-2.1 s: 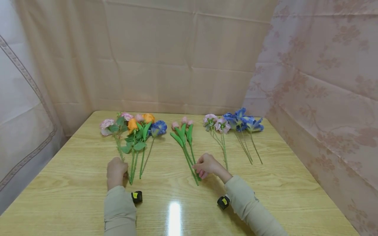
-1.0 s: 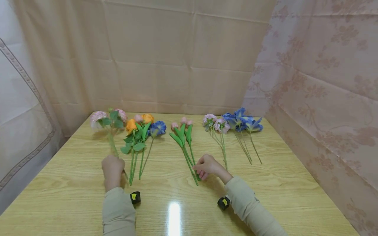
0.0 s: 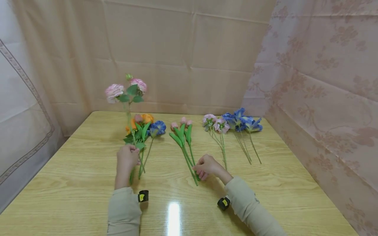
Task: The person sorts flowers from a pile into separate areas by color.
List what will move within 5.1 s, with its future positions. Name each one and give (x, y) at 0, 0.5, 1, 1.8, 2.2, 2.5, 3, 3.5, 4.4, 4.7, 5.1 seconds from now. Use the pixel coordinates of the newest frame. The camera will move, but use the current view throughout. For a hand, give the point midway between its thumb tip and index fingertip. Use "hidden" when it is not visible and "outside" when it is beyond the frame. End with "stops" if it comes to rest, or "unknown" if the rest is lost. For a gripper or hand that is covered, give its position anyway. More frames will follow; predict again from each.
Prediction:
pink peony stem with two blooms: (129, 109) (142, 105) (158, 103) (188, 108) (189, 108) (189, 107) (190, 108) (202, 114) (208, 132) stops
left hand: (139, 150) (151, 149) (163, 150) (181, 156) (185, 157) (185, 155) (186, 156) (187, 158) (188, 162) stops
right hand: (196, 171) (195, 171) (192, 167) (182, 168) (182, 168) (183, 167) (185, 167) (196, 164) (213, 168) stops

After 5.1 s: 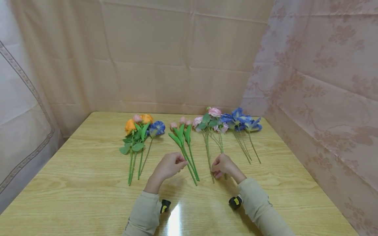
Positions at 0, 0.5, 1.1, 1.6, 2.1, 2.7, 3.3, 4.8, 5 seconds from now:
pink tulip: (140, 137) (140, 137) (140, 137) (140, 137) (140, 137) (140, 138) (140, 138) (157, 121) (160, 120)
left hand: (187, 164) (186, 164) (166, 152) (149, 152) (142, 155) (141, 157) (142, 157) (160, 149) (164, 150)
right hand: (212, 170) (211, 169) (207, 168) (206, 169) (205, 170) (205, 170) (205, 171) (200, 171) (199, 170)

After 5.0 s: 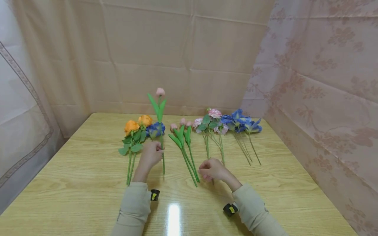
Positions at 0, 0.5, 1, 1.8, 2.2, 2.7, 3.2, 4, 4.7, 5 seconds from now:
pink tulip: (161, 121) (169, 123) (174, 126) (177, 126) (178, 126) (185, 132) (186, 139) (184, 143) stops
left hand: (164, 151) (173, 154) (182, 157) (187, 157) (187, 157) (186, 158) (187, 160) (186, 162) (180, 160) (163, 155)
right hand: (199, 171) (193, 171) (189, 171) (190, 172) (191, 169) (195, 167) (197, 169) (197, 172) stops

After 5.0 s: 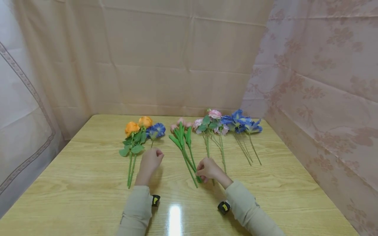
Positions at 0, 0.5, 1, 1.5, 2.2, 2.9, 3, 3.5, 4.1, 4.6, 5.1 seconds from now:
blue iris: (154, 138) (154, 138) (154, 138) (153, 137) (154, 118) (183, 115) (185, 115) (191, 116) (196, 118) (207, 113) (227, 110)
left hand: (163, 155) (148, 161) (146, 167) (145, 165) (151, 158) (178, 161) (180, 161) (189, 163) (193, 163) stops
right hand: (197, 173) (196, 174) (196, 173) (197, 174) (196, 172) (194, 167) (193, 167) (191, 168) (191, 168) (205, 161) (224, 153)

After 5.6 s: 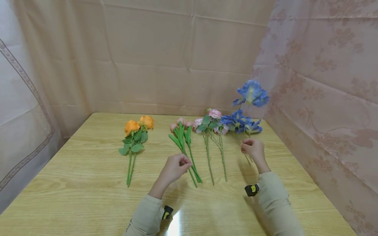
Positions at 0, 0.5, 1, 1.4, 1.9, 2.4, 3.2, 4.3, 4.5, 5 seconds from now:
blue iris: (249, 106) (253, 113) (249, 123) (252, 123) (263, 133) (265, 137) stops
orange rose: (142, 136) (142, 136) (142, 136) (142, 136) (142, 136) (142, 136) (142, 136) (140, 136) (138, 136) (131, 135)
orange rose: (132, 143) (132, 143) (132, 143) (132, 143) (132, 143) (132, 143) (132, 143) (129, 143) (126, 143) (120, 144)
left hand: (192, 164) (192, 165) (192, 167) (193, 168) (192, 169) (191, 169) (149, 155) (130, 162) (128, 164) (125, 164)
right hand: (242, 144) (249, 147) (251, 156) (251, 157) (251, 158) (251, 157) (237, 149) (233, 152) (233, 153) (230, 154)

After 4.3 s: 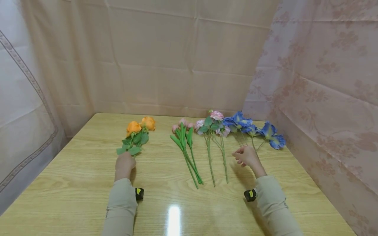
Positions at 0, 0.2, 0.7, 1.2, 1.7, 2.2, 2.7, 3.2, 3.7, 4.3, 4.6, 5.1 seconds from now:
orange rose: (142, 136) (140, 136) (132, 135) (130, 127) (130, 123) (141, 117) (154, 115) (169, 118) (173, 120) (174, 122) (170, 124) (163, 127)
orange rose: (131, 143) (128, 144) (122, 144) stops
left hand: (132, 162) (129, 164) (127, 165) (126, 163) (130, 157) (144, 150) (157, 151) (172, 156) (177, 159) (177, 160) (175, 160) (169, 159)
right hand: (234, 154) (234, 155) (231, 156) (230, 156) (226, 157) (217, 157) (203, 160) (186, 167) (179, 172) (177, 174) (174, 173) (169, 171)

